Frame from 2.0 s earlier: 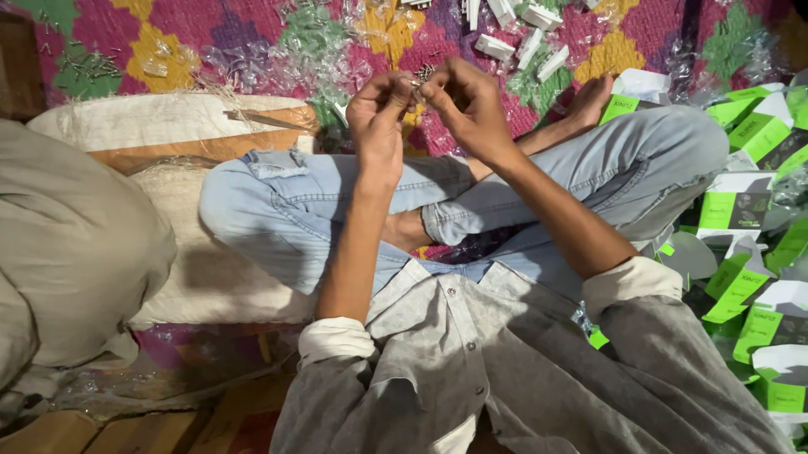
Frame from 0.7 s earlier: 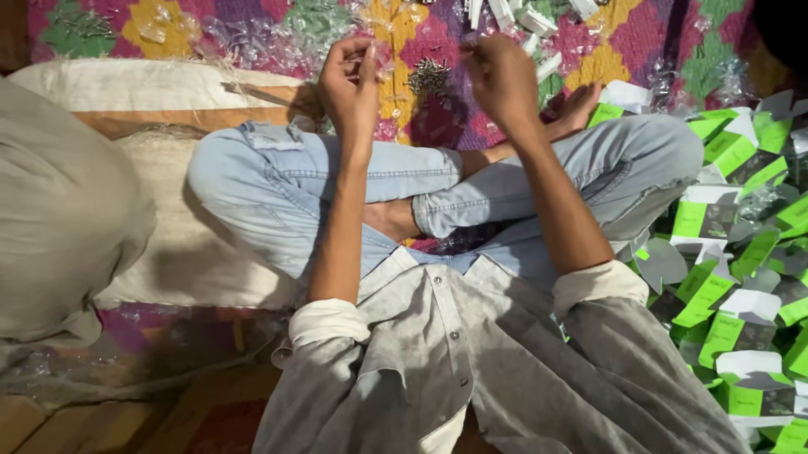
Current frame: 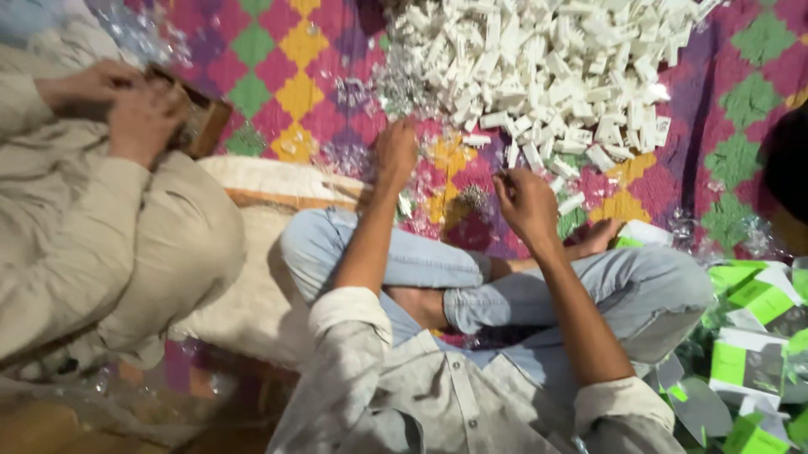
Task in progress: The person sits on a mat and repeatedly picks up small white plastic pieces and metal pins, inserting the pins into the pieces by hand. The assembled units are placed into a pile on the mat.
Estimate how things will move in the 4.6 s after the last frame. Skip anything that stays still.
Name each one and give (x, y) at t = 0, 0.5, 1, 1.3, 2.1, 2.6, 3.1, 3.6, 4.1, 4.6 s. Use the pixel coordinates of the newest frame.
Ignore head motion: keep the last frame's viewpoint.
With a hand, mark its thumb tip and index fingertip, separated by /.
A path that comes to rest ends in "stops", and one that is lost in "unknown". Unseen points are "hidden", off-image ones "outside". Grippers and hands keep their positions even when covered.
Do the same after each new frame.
left hand: (411, 134)/(416, 116) (412, 134)/(412, 123) (423, 134)/(412, 135) (419, 127)/(418, 125) (417, 130)/(419, 121) (428, 127)/(413, 132) (466, 182)/(470, 176) (471, 195)/(477, 175) (484, 189)/(482, 171) (483, 184)/(483, 185)
right hand: (494, 180)/(500, 180) (491, 183)/(498, 185) (489, 187)/(497, 189) (488, 186)/(496, 192) (487, 189)/(498, 191) (487, 191)/(496, 193) (488, 189)/(490, 188) (478, 197)/(490, 184) (484, 187)/(490, 190) (486, 189)/(486, 193)

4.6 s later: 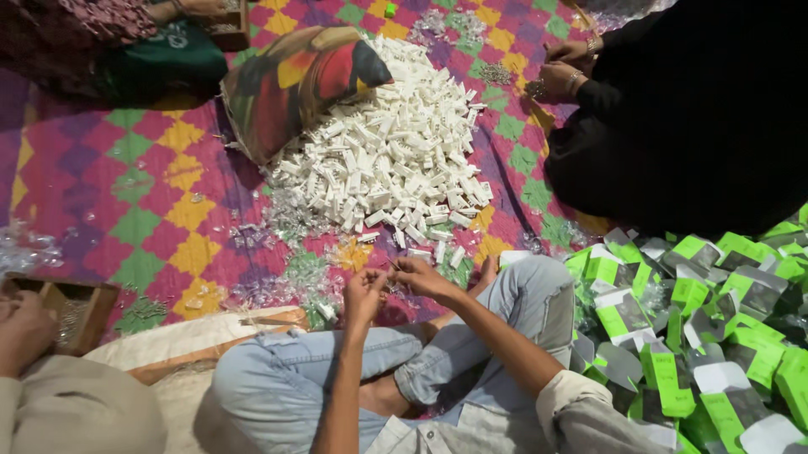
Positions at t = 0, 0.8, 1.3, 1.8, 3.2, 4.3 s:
left hand: (386, 272)/(386, 273) (382, 285)/(379, 285) (376, 291)/(374, 286) (380, 288)/(378, 284) (376, 288)/(374, 286) (390, 287)/(392, 290)
right hand: (389, 273)/(391, 278) (389, 286)/(391, 285) (402, 274)/(399, 268) (392, 287)/(387, 274) (400, 268)/(396, 263) (406, 272)/(400, 274)

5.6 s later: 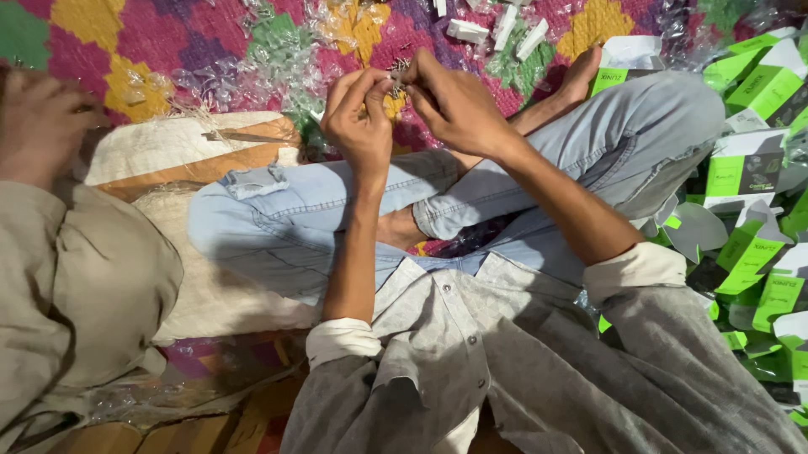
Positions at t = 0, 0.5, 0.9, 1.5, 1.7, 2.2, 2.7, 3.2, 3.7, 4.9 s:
thin metal hand tool: hidden hidden (429, 43) hidden hidden hidden hidden (426, 74) hidden (445, 35)
small clear plastic piece: (394, 78) (401, 87) (399, 71) (400, 82) (401, 90) (412, 94) (388, 84) (394, 84) (386, 71) (407, 65)
left hand: (382, 78)/(380, 70) (388, 88)/(388, 79) (401, 85)/(393, 71) (394, 80)/(396, 72) (397, 86)/(397, 76) (401, 82)/(406, 77) (382, 79)/(381, 69) (389, 77)/(382, 74) (379, 71)/(373, 67) (403, 71)/(409, 68)
right hand: (408, 93)/(412, 77) (439, 36)/(443, 20) (406, 73)/(416, 69) (426, 79)/(414, 75) (435, 89)/(418, 90) (433, 94)/(419, 108) (400, 97)/(404, 96) (397, 94)/(399, 74) (421, 73)/(422, 66) (418, 59)/(420, 63)

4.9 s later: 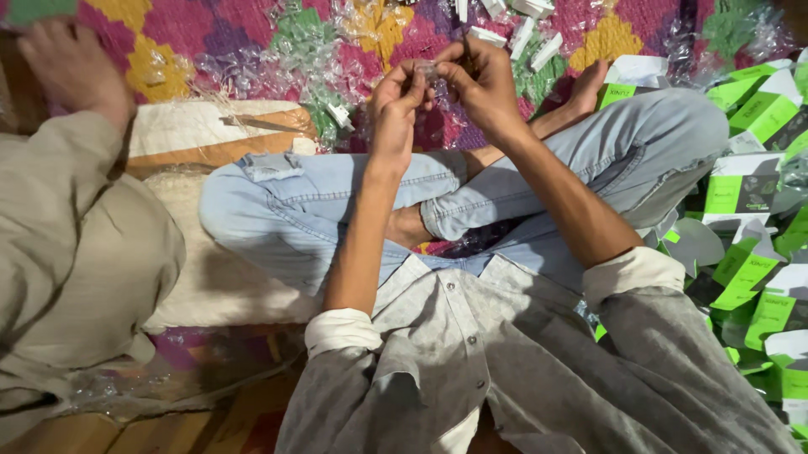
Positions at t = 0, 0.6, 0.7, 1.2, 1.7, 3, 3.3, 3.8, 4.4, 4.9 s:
thin metal hand tool: (465, 42) (448, 59) (451, 55) (458, 51) hidden (584, 20) (596, 9) (581, 18) (573, 32) (566, 44)
small clear plastic piece: (425, 68) (423, 81) (429, 82) (437, 73) (401, 34) hidden hidden hidden hidden hidden
left hand: (421, 74)/(427, 71) (411, 81)/(410, 77) (419, 73)/(418, 69) (431, 65)/(424, 64) (401, 36)/(391, 35) (601, 58)/(617, 38) (605, 52)/(618, 34) (605, 59)/(615, 44) (610, 66)/(617, 57) outside
right hand: (437, 63)/(438, 67) (432, 73)/(430, 80) (437, 67)/(432, 72) (441, 52)/(441, 64) (443, 48)/(439, 41) (561, 40)/(554, 27) (567, 34)/(559, 23) (562, 41)/(554, 33) (567, 45)/(560, 38) (547, 58)/(540, 53)

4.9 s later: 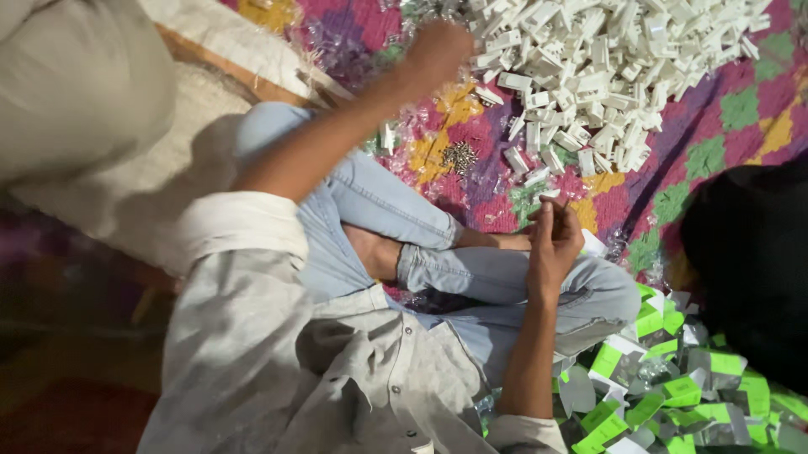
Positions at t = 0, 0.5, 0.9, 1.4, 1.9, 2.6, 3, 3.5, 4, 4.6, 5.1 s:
thin metal hand tool: (563, 204) (548, 202) (549, 195) hidden hidden (507, 181) (495, 173) (485, 178) (484, 168) (488, 167) (486, 174)
small clear plastic piece: hidden hidden outside (465, 169) (464, 171) (483, 168) (476, 161) (477, 173) (477, 163) (463, 139) (476, 165)
right hand: (548, 205)/(543, 199) (532, 203)/(529, 197) (532, 198)/(529, 191) (469, 175)/(480, 165) (465, 179)/(470, 169) (490, 175)/(486, 177) (485, 181)/(487, 162) (480, 187)/(488, 177) (483, 172)/(491, 168) (486, 173)/(491, 163) (477, 180)/(483, 168)

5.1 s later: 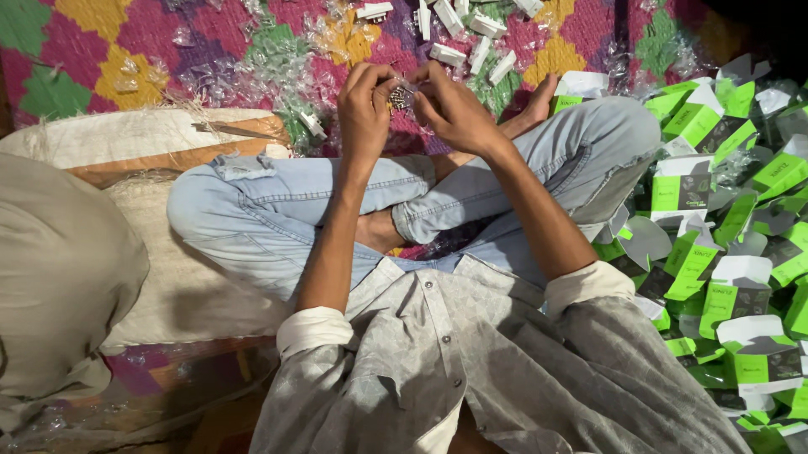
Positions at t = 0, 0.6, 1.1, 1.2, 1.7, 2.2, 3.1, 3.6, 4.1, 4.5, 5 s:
thin metal hand tool: (418, 83) (410, 84) (410, 84) (410, 85) (418, 86) (426, 87) (443, 108) (433, 104) (423, 100) (415, 97) (411, 105)
small clear plastic piece: (404, 81) (400, 76) (402, 84) (401, 84) (384, 79) (400, 91) (396, 88) (394, 87) (403, 90) (398, 100) (396, 106)
left hand: (394, 77)/(393, 74) (394, 78)/(391, 76) (388, 86)/(391, 77) (388, 89)/(395, 78) (380, 83)/(379, 78) (399, 96)/(398, 93) (395, 115)/(392, 119) (386, 89)/(389, 87) (401, 91)/(401, 92) (395, 99)/(396, 95) (389, 107)/(393, 102)
right hand: (413, 96)/(411, 79) (415, 93)/(407, 69) (414, 95)/(416, 85) (415, 94)/(418, 84) (418, 76)/(411, 67) (411, 91)/(417, 89) (414, 119)/(416, 122) (411, 84)/(405, 88) (411, 91)/(413, 89) (406, 107)/(414, 90) (414, 113)/(418, 106)

